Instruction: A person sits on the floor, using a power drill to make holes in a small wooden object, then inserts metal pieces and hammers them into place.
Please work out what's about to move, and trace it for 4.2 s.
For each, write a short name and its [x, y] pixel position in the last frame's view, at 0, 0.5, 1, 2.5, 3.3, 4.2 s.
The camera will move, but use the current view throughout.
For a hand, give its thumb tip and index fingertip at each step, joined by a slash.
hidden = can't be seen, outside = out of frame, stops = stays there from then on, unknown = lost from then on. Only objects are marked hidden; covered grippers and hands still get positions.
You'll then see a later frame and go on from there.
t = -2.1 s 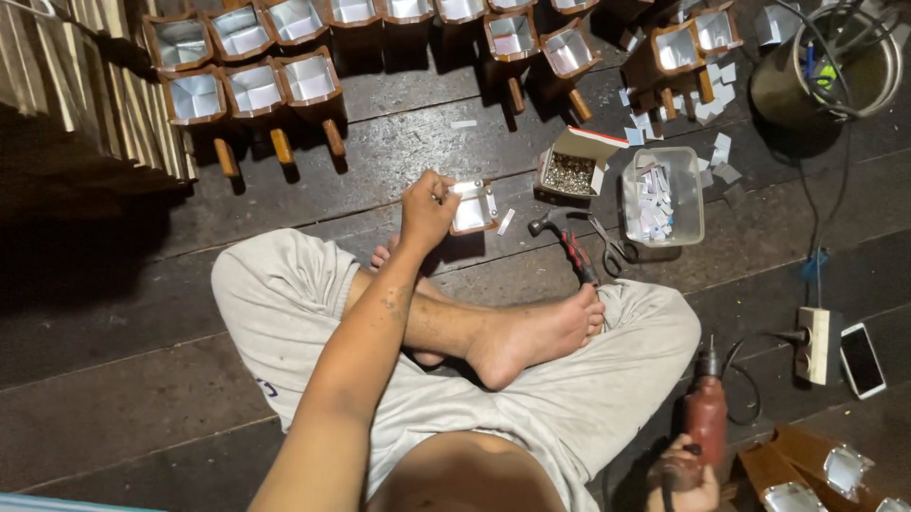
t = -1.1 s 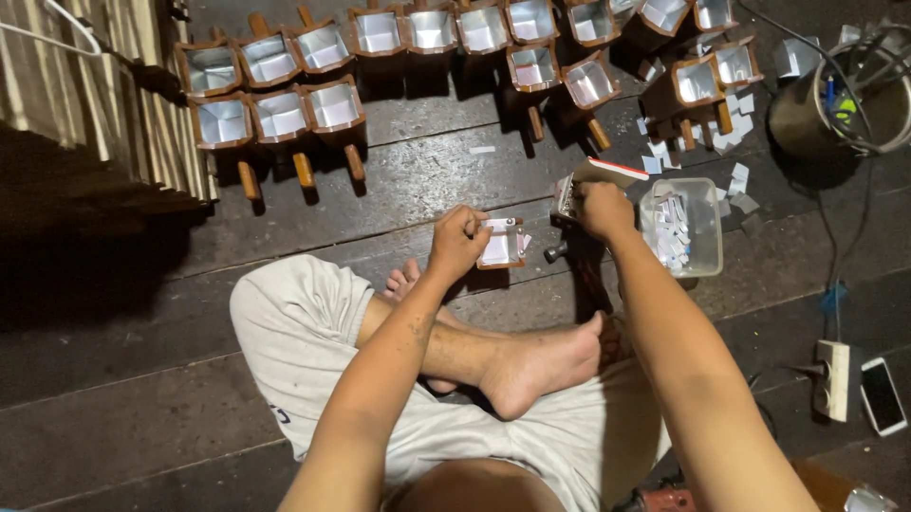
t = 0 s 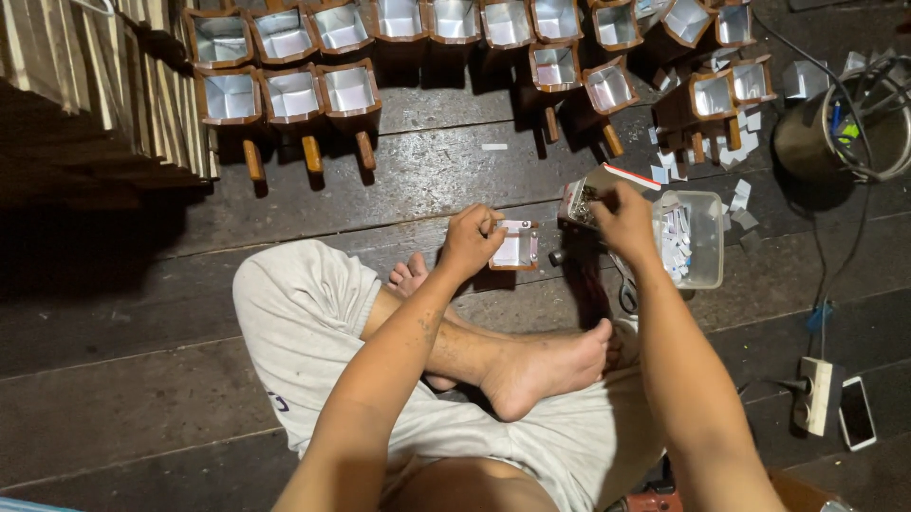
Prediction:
claw hammer with red and black handle: [584, 270] [584, 270] [584, 270] [614, 272] [533, 254] [530, 252]
right hand: [587, 205]/[595, 196] [512, 221]/[512, 217] [503, 224]/[503, 220] [599, 283]/[607, 270] [526, 284]/[539, 249] [530, 286]/[536, 264]

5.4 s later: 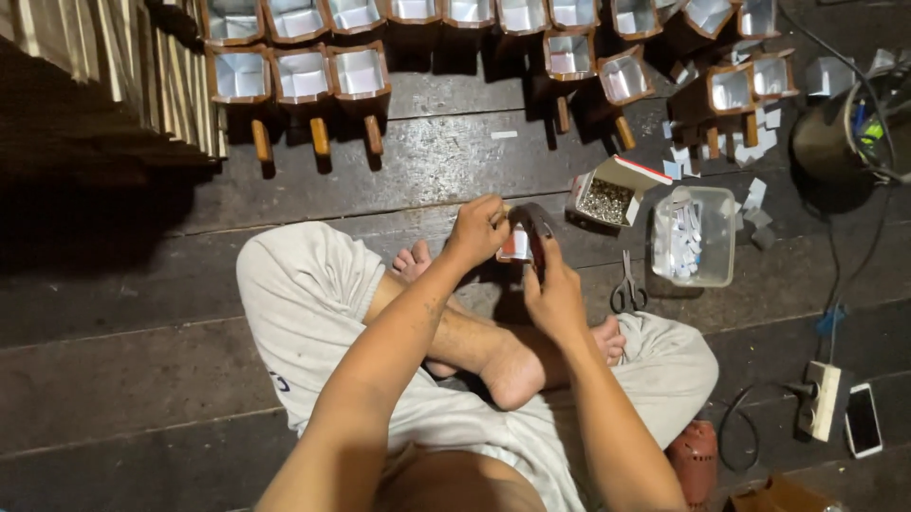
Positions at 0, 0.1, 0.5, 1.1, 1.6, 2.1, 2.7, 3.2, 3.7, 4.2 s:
claw hammer with red and black handle: [537, 242] [547, 243] [538, 232] [616, 267] [595, 265] [603, 279] stops
small metal-lined wooden box with handle: [515, 243] [518, 243] [513, 235] [518, 246] [530, 253] [514, 260] [513, 260] [526, 268] [520, 260] [510, 261]
left hand: [505, 221]/[491, 225] [505, 218]/[491, 223] [503, 222]/[488, 226] [510, 229]/[492, 222] [519, 243]/[517, 221] [517, 246]/[522, 224] [504, 249]/[502, 227] [542, 248]/[535, 241] [523, 253]/[524, 216] [501, 241]/[502, 216]
right hand: [535, 270]/[544, 243] [539, 268]/[548, 241] [534, 268]/[539, 240] [607, 289]/[625, 250] [610, 277]/[612, 256] [552, 243]/[548, 241] [544, 256]/[538, 246] [546, 257]/[538, 250] [564, 235]/[558, 220] [511, 234]/[514, 223]

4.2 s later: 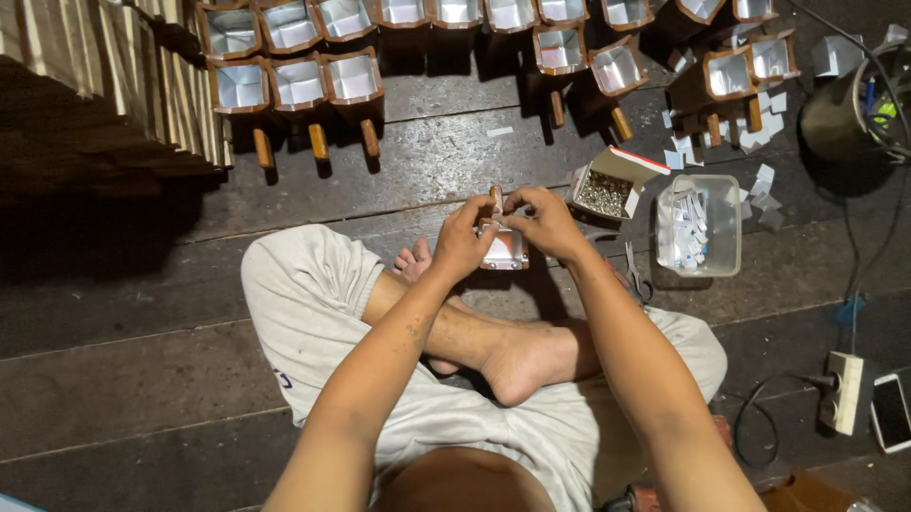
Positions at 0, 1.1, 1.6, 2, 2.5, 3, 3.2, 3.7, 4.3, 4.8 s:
small white metal strip: [498, 213] [505, 229] [504, 227] [505, 229] [506, 228] [507, 230] [507, 229] [508, 224] stops
left hand: [494, 228]/[494, 203] [498, 229]/[504, 211] [498, 231]/[497, 219] [497, 231]/[496, 219] [501, 233]/[501, 226] [500, 231]/[503, 216] [499, 231]/[503, 216] stops
right hand: [504, 221]/[506, 209] [512, 235]/[512, 229] [518, 236]/[517, 230] [516, 233]/[517, 227] [516, 232]/[516, 225] [514, 232]/[515, 223] [513, 234]/[514, 222] [520, 222]/[519, 218] stops

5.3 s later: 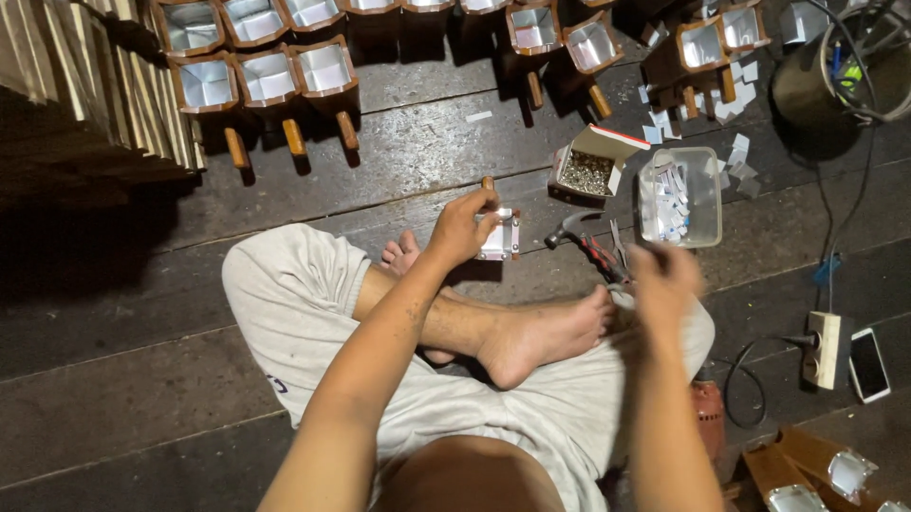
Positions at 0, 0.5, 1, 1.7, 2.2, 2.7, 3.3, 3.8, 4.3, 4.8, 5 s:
red power drill: [706, 420] [705, 428] [794, 431] [622, 228] [584, 216] [577, 217] [550, 211] [540, 209] [548, 205] [567, 206] [569, 204]
right hand: [632, 255]/[648, 252] [690, 445]/[690, 458] [795, 474]/[791, 444] [666, 280]/[708, 199] [641, 260]/[666, 185] [636, 261]/[657, 184] [607, 255]/[626, 180] [599, 256]/[614, 180] [601, 253]/[617, 178] [627, 252]/[648, 176] [623, 251]/[645, 178]

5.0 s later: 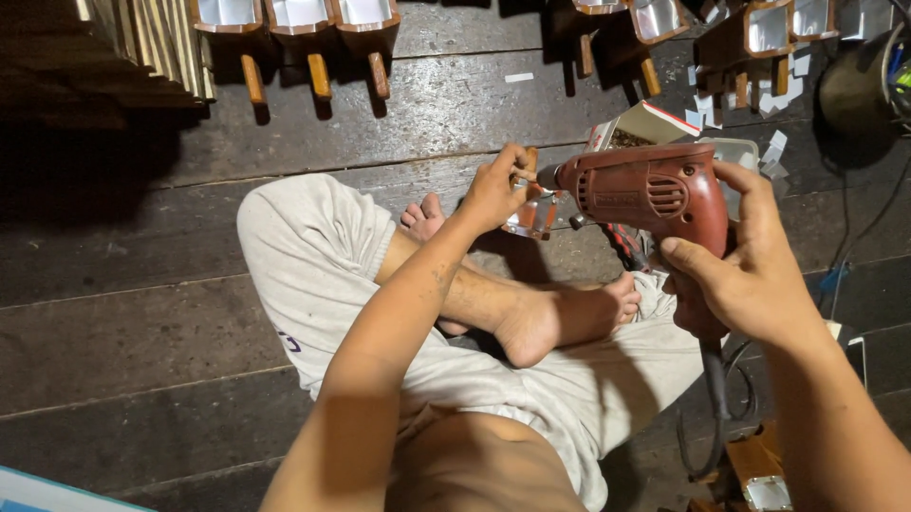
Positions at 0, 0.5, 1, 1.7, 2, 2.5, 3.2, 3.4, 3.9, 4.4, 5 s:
red power drill: [649, 192] [635, 189] [642, 194] [663, 206] [684, 208] [681, 195] outside [792, 442] [731, 466] stops
left hand: [539, 188]/[523, 170] [543, 187]/[521, 174] [546, 185]/[521, 178] [537, 188]/[522, 179] [544, 187]/[523, 179] [536, 187]/[524, 178] [544, 198]/[539, 175] stops
right hand: [675, 246]/[712, 169] [667, 245]/[702, 168] [666, 247]/[700, 170] [662, 245]/[696, 170] [663, 243]/[699, 169] [650, 244]/[685, 174] [848, 433]/[869, 401] [726, 457]/[727, 445] [740, 340]/[764, 337] [622, 158]/[622, 147] [630, 150]/[638, 148]

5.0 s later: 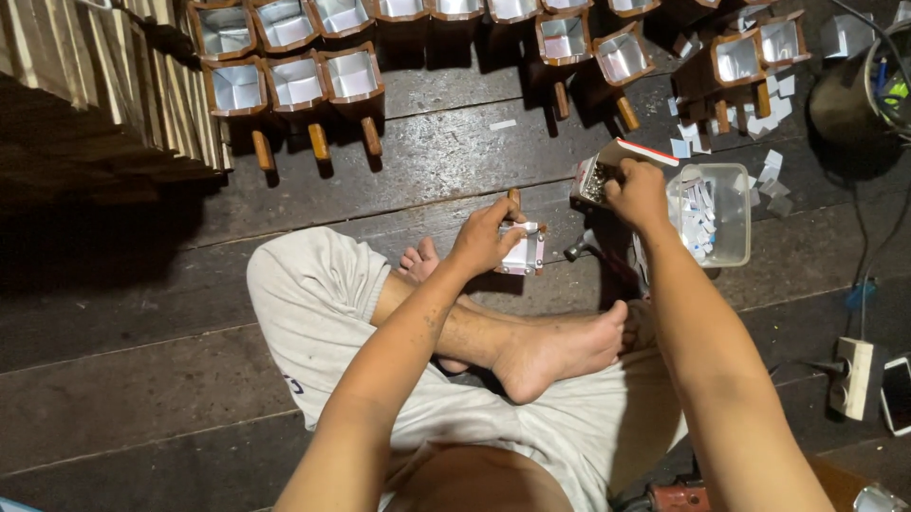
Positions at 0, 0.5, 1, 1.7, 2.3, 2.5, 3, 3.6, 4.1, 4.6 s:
claw hammer with red and black handle: [601, 253] [601, 253] [601, 253] [601, 253] [601, 253] [601, 252] [603, 249] [603, 248] [551, 259] [543, 252]
right hand: [611, 182]/[620, 179] [602, 186]/[609, 179] [617, 180]/[621, 174] [539, 215]/[540, 209] [532, 221]/[535, 218] [531, 219]/[547, 208] [607, 271]/[617, 260] [580, 279]/[603, 247] [561, 287]/[571, 247] [556, 293]/[560, 245]

